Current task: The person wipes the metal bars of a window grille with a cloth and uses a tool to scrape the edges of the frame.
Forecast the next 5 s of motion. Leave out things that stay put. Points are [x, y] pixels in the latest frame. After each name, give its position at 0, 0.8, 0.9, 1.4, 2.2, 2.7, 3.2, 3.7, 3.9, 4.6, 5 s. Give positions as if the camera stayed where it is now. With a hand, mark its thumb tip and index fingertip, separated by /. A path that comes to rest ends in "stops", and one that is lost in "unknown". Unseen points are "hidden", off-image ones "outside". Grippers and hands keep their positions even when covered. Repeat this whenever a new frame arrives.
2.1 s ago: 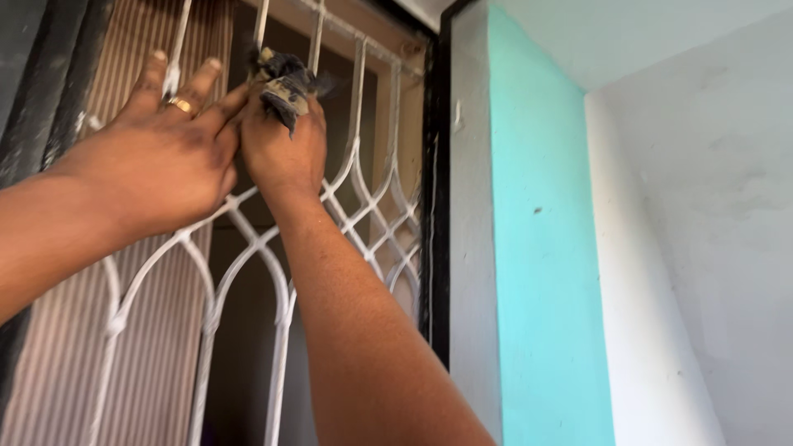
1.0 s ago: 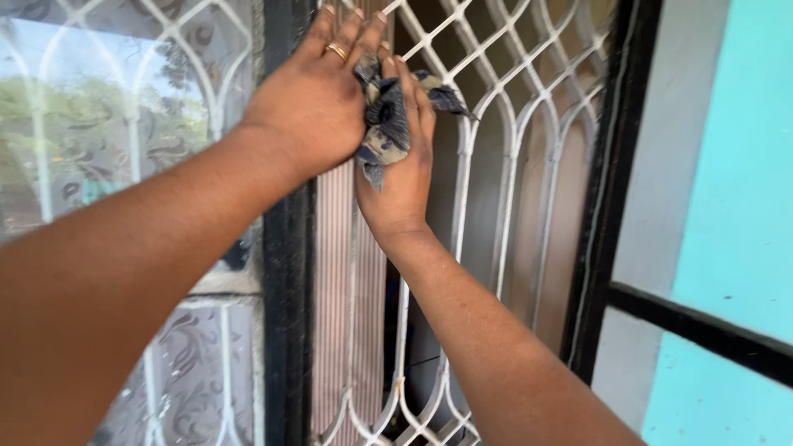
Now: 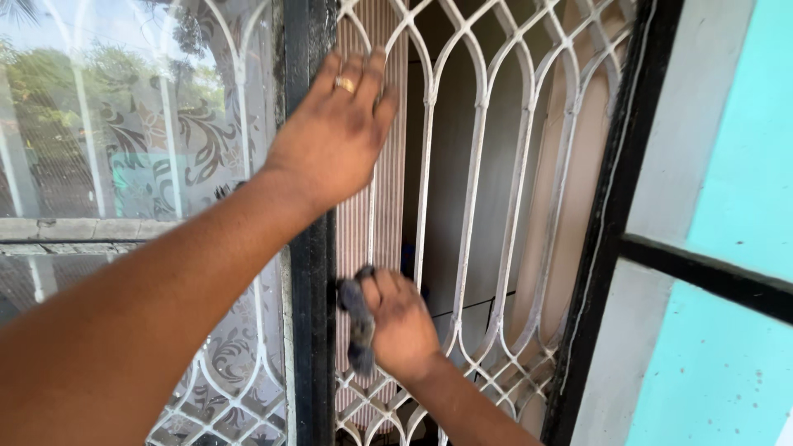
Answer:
dark patterned cloth: [357, 316] [345, 211] [345, 218] [353, 311] [348, 257] [333, 219] [337, 191] [372, 226] [377, 144] [374, 227] [375, 276]
left hand: [358, 126]/[377, 83] [367, 138]/[370, 130] [365, 144]/[366, 138] [352, 120]/[379, 115] [359, 121]/[370, 116] [356, 111]/[379, 84] [372, 120]/[376, 85] [369, 129]/[359, 99] [381, 123]/[375, 72] [379, 149]/[377, 102] [371, 189]/[346, 174]
right hand: [365, 323]/[365, 288] [363, 188]/[363, 159] [358, 205]/[363, 176] [368, 308]/[364, 281] [373, 255]/[368, 234] [332, 227]/[355, 184] [350, 158]/[364, 110] [354, 226]/[358, 207] [347, 162]/[345, 150] [350, 238]/[353, 210] [349, 270]/[361, 247]

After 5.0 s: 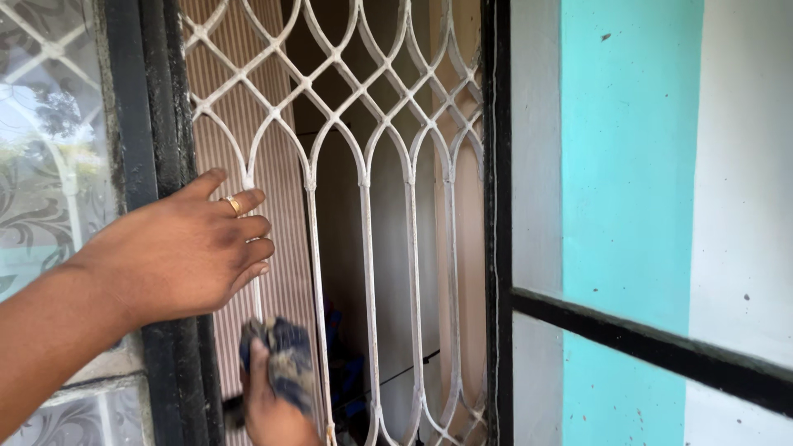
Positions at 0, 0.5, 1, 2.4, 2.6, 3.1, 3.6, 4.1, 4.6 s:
dark patterned cloth: [281, 359] [277, 332] [264, 418] outside outside outside outside outside outside
left hand: [256, 273]/[229, 259] [221, 302]/[237, 275] [212, 377]/[252, 333] [249, 383]/[230, 337] [259, 389]/[240, 340] [239, 417]/[275, 372] [250, 420]/[246, 384] [249, 439]/[248, 380] [249, 444]/[240, 436]
right hand: [248, 359]/[264, 329] [252, 358]/[255, 317] [241, 430]/[239, 423] outside/[295, 427] outside outside outside outside outside

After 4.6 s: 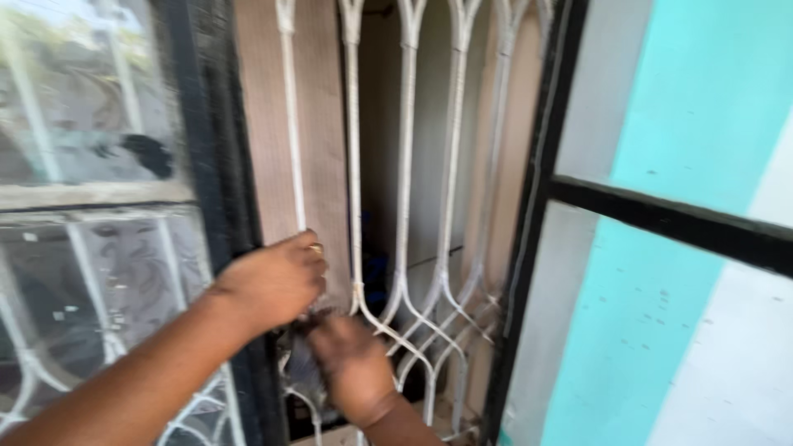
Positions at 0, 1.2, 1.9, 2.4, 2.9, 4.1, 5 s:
dark patterned cloth: [305, 362] [291, 383] [296, 387] [318, 390] [331, 372] [357, 324] [362, 345]
left hand: [300, 295]/[292, 288] [291, 302]/[287, 284] [296, 297]/[292, 286] [297, 294]/[290, 287] [292, 296]/[286, 285] [288, 301]/[285, 289] [295, 315]/[282, 295]
right hand: [330, 357]/[314, 335] [319, 373]/[322, 348] [324, 381]/[319, 342] [340, 385]/[330, 352] [361, 373]/[345, 334] [337, 330]/[328, 331] [384, 364]/[378, 323]

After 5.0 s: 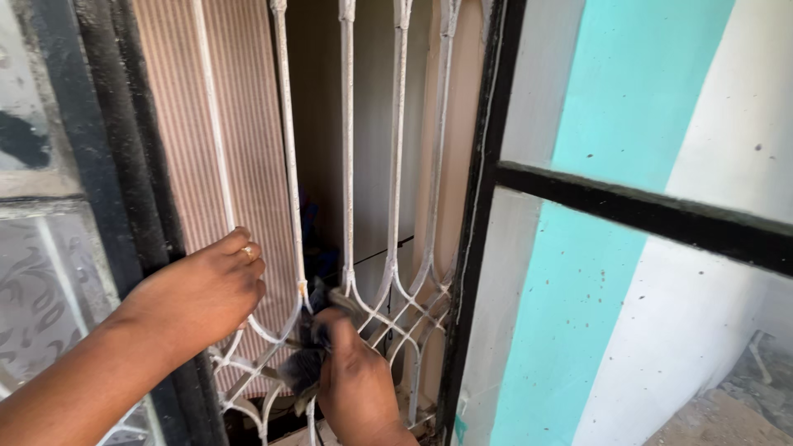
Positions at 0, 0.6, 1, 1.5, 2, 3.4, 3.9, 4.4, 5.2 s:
dark patterned cloth: [310, 344] [303, 360] [286, 346] [292, 350] [317, 300] [284, 270] [301, 325] [295, 341] [331, 326]
left hand: [230, 317]/[213, 296] [228, 320]/[205, 298] [228, 321]/[213, 290] [229, 324]/[209, 295] [219, 301]/[213, 289] [231, 295]/[219, 295] [233, 295]/[222, 292] [227, 298]/[216, 293] [300, 287]/[274, 283]
right hand: [335, 363]/[327, 319] [321, 371]/[322, 335] [290, 390]/[308, 336] [315, 378]/[306, 348] [327, 317]/[335, 281] [310, 240]/[316, 229] [322, 297]/[321, 282] [330, 323]/[325, 303] [357, 325]/[356, 310]

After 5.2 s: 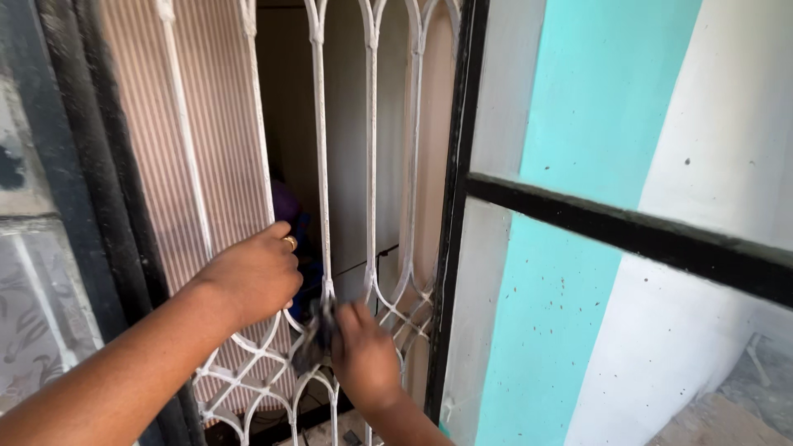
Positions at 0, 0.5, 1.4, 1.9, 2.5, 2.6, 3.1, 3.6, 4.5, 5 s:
dark patterned cloth: [316, 337] [310, 353] [310, 344] [312, 350] [310, 363] [310, 356] [321, 340] [317, 321] [295, 354] [263, 375]
left hand: [284, 300]/[258, 296] [282, 293]/[271, 290] [274, 294]/[265, 295] [279, 291]/[268, 290] [275, 293]/[264, 293] [276, 297]/[266, 295] [269, 298]/[259, 298] [280, 300]/[269, 304] [282, 299]/[271, 301] [285, 299]/[276, 296]
right hand: [342, 336]/[340, 321] [339, 353]/[329, 333] [312, 355]/[320, 323] [333, 360]/[328, 338] [325, 353]/[329, 339] [332, 331]/[338, 331] [352, 332]/[359, 326] [338, 338]/[340, 320] [315, 370]/[312, 338] [285, 385]/[278, 357]

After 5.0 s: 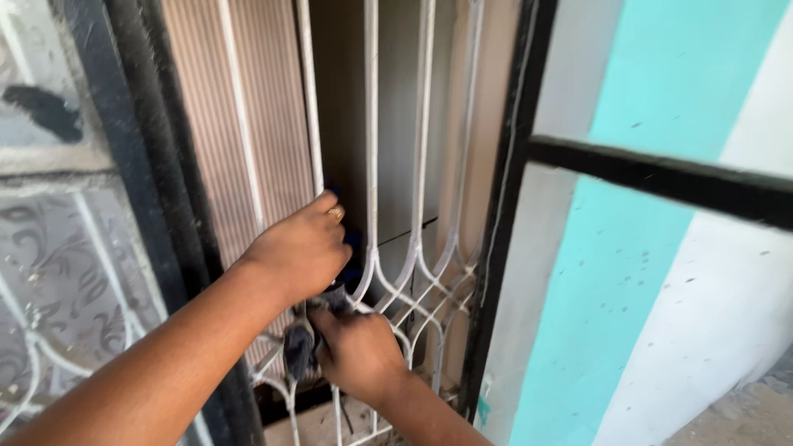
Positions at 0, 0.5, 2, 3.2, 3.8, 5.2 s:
dark patterned cloth: [306, 337] [373, 301] [426, 279] [426, 302] [424, 293] [454, 264]
left hand: [327, 261]/[318, 258] [318, 258]/[310, 260] [415, 241]/[408, 229] [418, 260]/[406, 236] [418, 252]/[409, 238] [416, 246]/[408, 234]
right hand: [328, 348]/[320, 320] [396, 320]/[397, 285] [420, 289]/[437, 292] [449, 325]/[471, 276] [438, 301]/[455, 283] [446, 270]/[467, 260]

